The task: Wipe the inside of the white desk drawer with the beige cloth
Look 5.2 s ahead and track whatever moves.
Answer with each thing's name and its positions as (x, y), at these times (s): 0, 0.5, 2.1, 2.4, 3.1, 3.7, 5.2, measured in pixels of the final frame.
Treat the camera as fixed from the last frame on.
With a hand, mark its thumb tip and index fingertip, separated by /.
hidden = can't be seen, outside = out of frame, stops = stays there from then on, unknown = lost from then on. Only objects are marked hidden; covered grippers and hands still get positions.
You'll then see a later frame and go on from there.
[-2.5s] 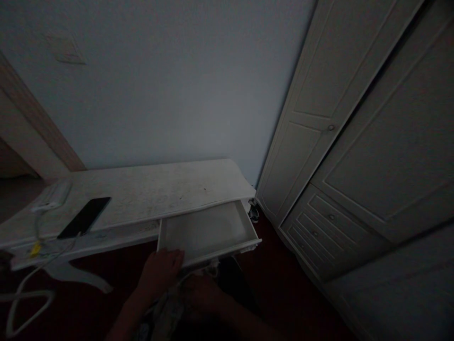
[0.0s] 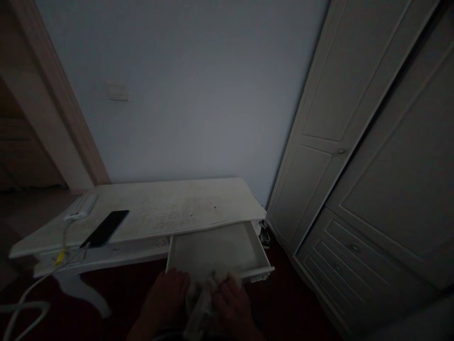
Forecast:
beige patterned cloth: (206, 298) (214, 289) (226, 288) (192, 295) (191, 290) (209, 301) (201, 301)
right hand: (209, 311)/(211, 293) (216, 298)/(218, 282) (224, 295)/(225, 279) (186, 311)/(186, 301) (186, 305)/(193, 289) (211, 313)/(212, 304) (185, 319)/(193, 305)

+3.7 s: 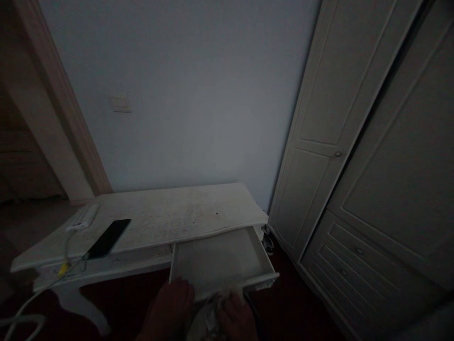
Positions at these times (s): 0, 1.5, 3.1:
beige patterned cloth: (214, 313) (205, 313) (196, 300)
right hand: (216, 325)/(217, 316) (190, 333)/(197, 318) (187, 325)/(194, 315)

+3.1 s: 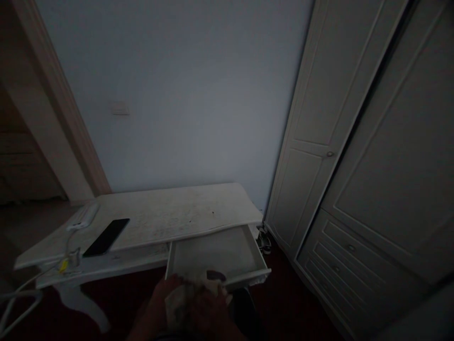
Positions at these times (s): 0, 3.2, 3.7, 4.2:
beige patterned cloth: (192, 296) (158, 295) hidden hidden
left hand: (186, 295)/(189, 293) (160, 278)/(152, 264) unknown
right hand: (182, 319)/(190, 309) (233, 267)/(237, 273) stops

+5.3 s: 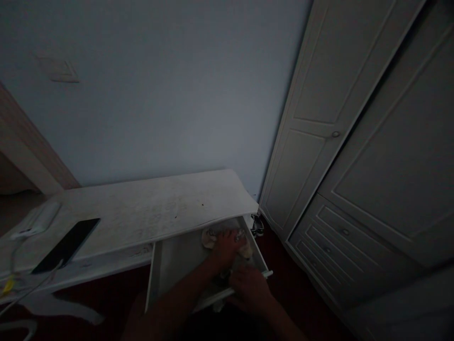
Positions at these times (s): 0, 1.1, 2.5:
beige patterned cloth: (227, 248) (223, 244) (198, 244)
left hand: (233, 248)/(242, 240) (223, 253)/(234, 242) (203, 239)/(203, 227)

